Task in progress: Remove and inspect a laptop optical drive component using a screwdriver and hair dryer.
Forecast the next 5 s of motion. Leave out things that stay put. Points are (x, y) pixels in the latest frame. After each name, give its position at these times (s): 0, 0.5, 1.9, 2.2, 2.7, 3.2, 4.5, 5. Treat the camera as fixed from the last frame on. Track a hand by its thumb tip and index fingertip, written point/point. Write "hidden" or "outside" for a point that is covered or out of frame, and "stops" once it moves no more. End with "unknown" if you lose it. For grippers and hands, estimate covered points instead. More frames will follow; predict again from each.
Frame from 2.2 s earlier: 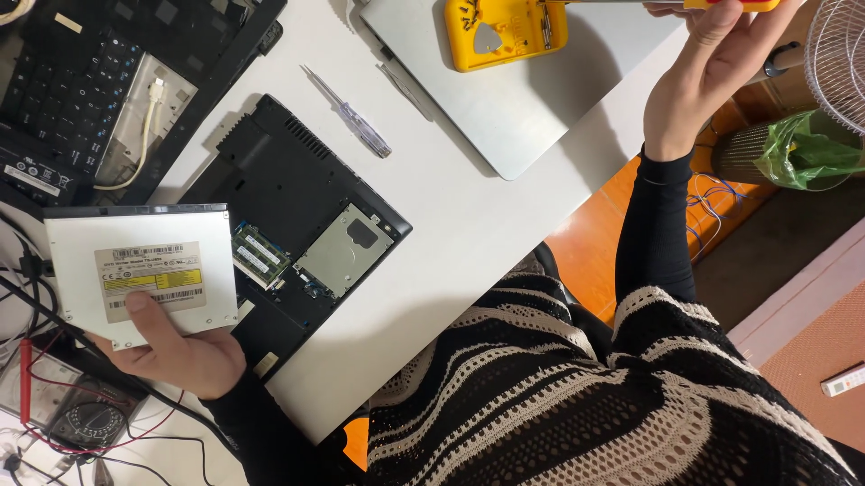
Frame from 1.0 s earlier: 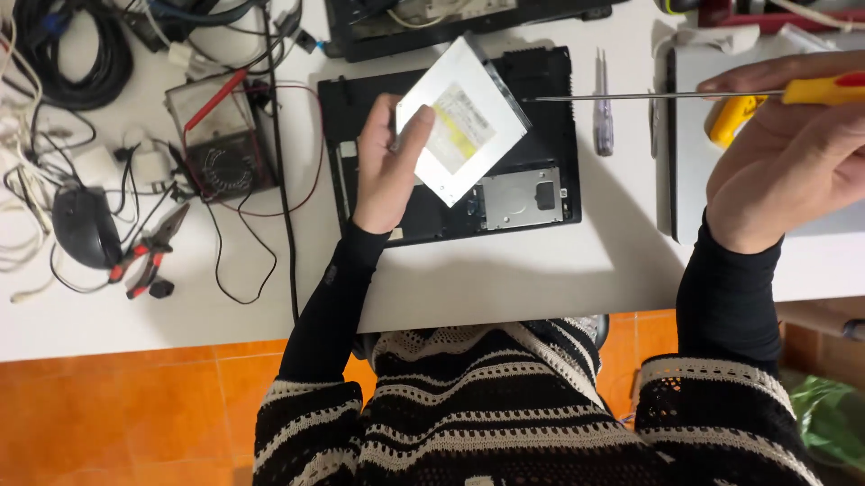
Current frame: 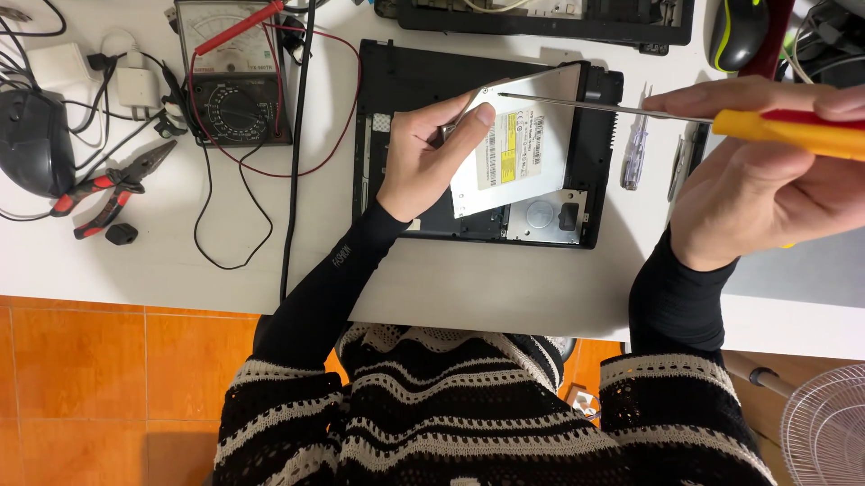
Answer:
silver optical drive with yellow label: (514, 140) (513, 146) (512, 146) (508, 144) (496, 130) (493, 131) stops
long screwdriver with yellow and red handle: (720, 123) (693, 125) (681, 137) (674, 141) (645, 107) (639, 114) (626, 130) (627, 129)
left hand: (486, 118)/(495, 87) (487, 123)/(496, 92) (491, 124)/(504, 93) (490, 122)/(498, 90) (476, 112)/(481, 78) (473, 112)/(478, 76) stops
right hand: (788, 166)/(818, 89) (756, 164)/(792, 95) (727, 184)/(713, 111) (715, 188)/(734, 112) (667, 157)/(757, 104) (649, 159)/(726, 114) (641, 149)/(692, 106) (631, 158)/(665, 111)

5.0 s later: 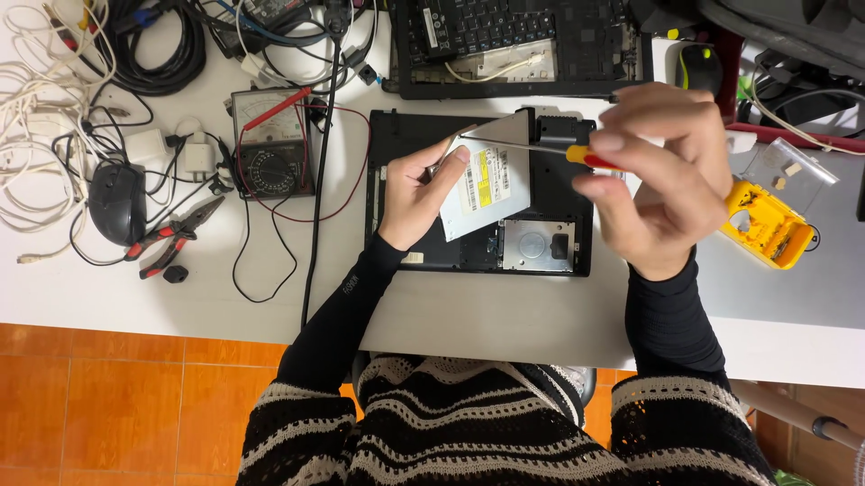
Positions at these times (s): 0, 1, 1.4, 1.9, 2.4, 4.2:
silver optical drive with yellow label: (484, 175) (486, 177) (484, 177) (486, 180) (489, 180) (498, 124)
left hand: (464, 156)/(470, 129) (464, 158)/(469, 132) (465, 157)/(471, 130) (465, 159)/(472, 134) (470, 158)/(479, 140) (458, 111)/(466, 105)
right hand: (578, 174)/(602, 138) (582, 166)/(601, 125) (581, 170)/(598, 136) (577, 170)/(589, 135) (577, 182)/(618, 136) outside

